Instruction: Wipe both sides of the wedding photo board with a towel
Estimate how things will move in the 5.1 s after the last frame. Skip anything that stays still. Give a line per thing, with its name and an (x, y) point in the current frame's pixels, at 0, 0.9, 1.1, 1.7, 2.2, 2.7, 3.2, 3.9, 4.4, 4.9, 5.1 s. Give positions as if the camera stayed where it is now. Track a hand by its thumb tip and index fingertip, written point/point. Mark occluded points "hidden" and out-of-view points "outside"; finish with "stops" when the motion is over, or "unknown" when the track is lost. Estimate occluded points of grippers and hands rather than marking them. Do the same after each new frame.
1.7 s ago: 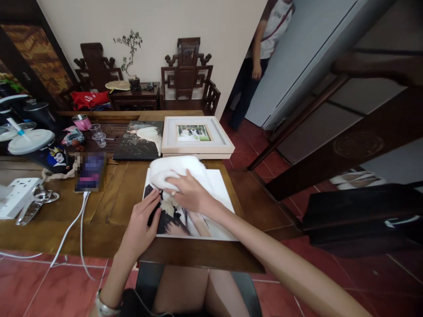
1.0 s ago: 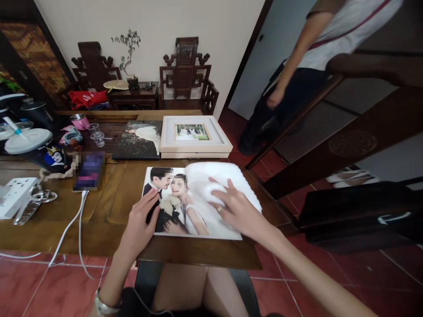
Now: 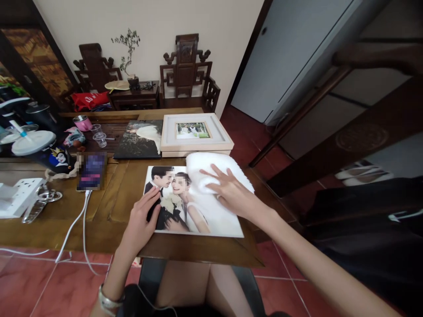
white folded towel: (219, 176) (215, 173) (227, 215) (215, 175) (232, 239) (212, 179) (218, 232) (198, 173) (209, 230) (183, 193) (187, 225)
left hand: (160, 206)/(164, 194) (159, 206)/(164, 194) (160, 205)/(164, 192) (159, 206)/(164, 193) (160, 206)/(164, 192) (159, 206)/(165, 193) (160, 206)/(165, 193) (159, 206)/(164, 193) (159, 206)/(165, 193) (145, 207)/(149, 184) (141, 210)/(147, 183)
right hand: (226, 192)/(206, 191) (220, 186)/(197, 184) (233, 241)/(217, 249) (224, 190)/(199, 185) (223, 268)/(223, 284) (219, 197)/(194, 193) (207, 262)/(201, 271) (196, 189)/(178, 183) (203, 258)/(197, 269) (176, 219)/(163, 215) (180, 260)/(174, 265)

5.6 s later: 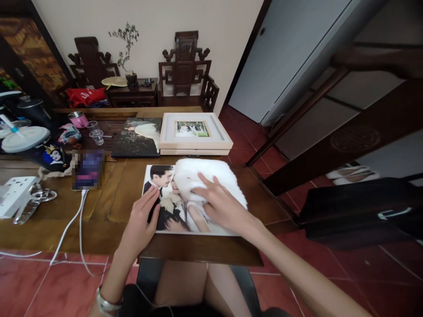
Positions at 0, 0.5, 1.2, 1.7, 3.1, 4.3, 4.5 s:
white folded towel: (209, 186) (176, 170) (229, 231) (215, 169) (226, 228) (218, 225) (207, 187)
right hand: (211, 203)/(187, 195) (179, 189)/(158, 184) (243, 267)/(219, 274) (222, 183)/(199, 178) (229, 258)/(213, 267) (233, 262)/(200, 258) (212, 209)/(189, 200)

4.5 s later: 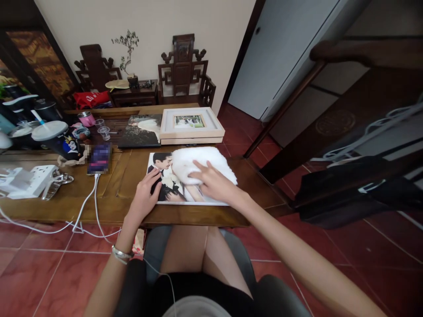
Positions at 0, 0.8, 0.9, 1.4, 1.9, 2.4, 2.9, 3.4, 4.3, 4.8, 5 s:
white folded towel: (202, 166) (203, 191) (204, 179) (183, 193) (196, 161) (190, 152) (217, 193) (211, 159) (206, 156) (217, 204) (210, 177)
left hand: (162, 183)/(165, 174) (160, 183)/(164, 173) (160, 183)/(164, 173) (146, 179)/(153, 163) (163, 183)/(167, 175) stops
right hand: (207, 184)/(187, 179) (215, 216)/(188, 214) (208, 198)/(186, 194) (190, 219)/(169, 223) (192, 173)/(176, 168) (189, 161)/(174, 157) (230, 221)/(203, 219) (213, 171)/(195, 165) (209, 169)/(191, 165) (232, 234)/(207, 237) (220, 197)/(197, 196)

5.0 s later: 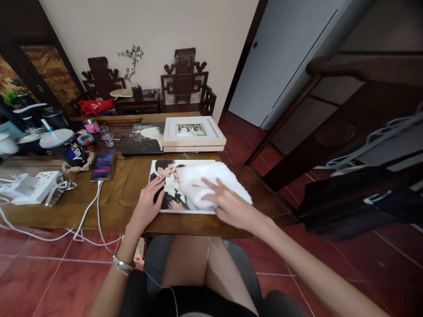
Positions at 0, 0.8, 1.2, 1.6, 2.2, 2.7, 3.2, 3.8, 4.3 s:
white folded towel: (213, 186) (222, 220) (213, 172) (219, 194) (212, 177) (217, 191) (214, 179) (223, 197) (217, 191)
right hand: (224, 207)/(200, 205) (238, 253)/(210, 254) (219, 187)/(199, 182) (228, 220)/(203, 216) (220, 195)/(198, 192) (226, 216)/(201, 213) (223, 199)/(201, 197) (231, 215)/(208, 212) (229, 216)/(206, 214)

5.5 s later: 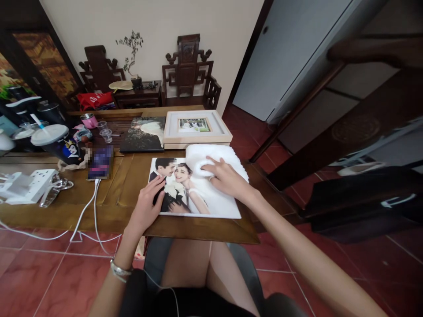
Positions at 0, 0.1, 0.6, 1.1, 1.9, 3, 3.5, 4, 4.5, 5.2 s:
white folded towel: (215, 164) (217, 170) (220, 196) (219, 179) (198, 170) (191, 208) (199, 169) (200, 161) (228, 214) (220, 175)
left hand: (164, 192)/(169, 182) (165, 192)/(170, 182) (165, 192)/(170, 182) (164, 191)/(169, 182) (165, 192)/(170, 183) (154, 191)/(160, 172) (165, 192)/(169, 181) stops
right hand: (217, 177)/(198, 171) (220, 186)/(198, 179) (234, 224)/(207, 223) (226, 200)/(202, 196) (195, 179)/(179, 175) (201, 237)/(180, 241) (198, 182)/(181, 176) (201, 173)/(184, 170) (245, 248)/(217, 250) (227, 193)/(206, 187)

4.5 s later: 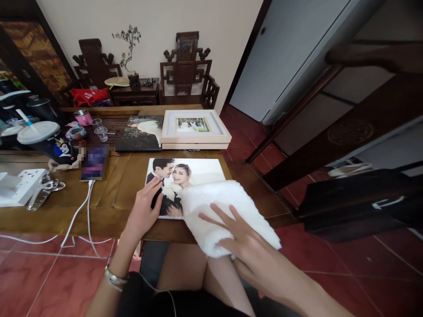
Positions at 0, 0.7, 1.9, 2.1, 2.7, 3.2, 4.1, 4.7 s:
white folded towel: (227, 217) (219, 176) (228, 208) (231, 224) (217, 173) (222, 200) (221, 215) (205, 186)
right hand: (244, 253)/(215, 254) (226, 196)/(205, 189) (238, 238)/(214, 239) (241, 255)/(222, 264) (221, 191)/(200, 185) (238, 228)/(210, 227) (237, 248)/(210, 250) (208, 209)/(185, 204)

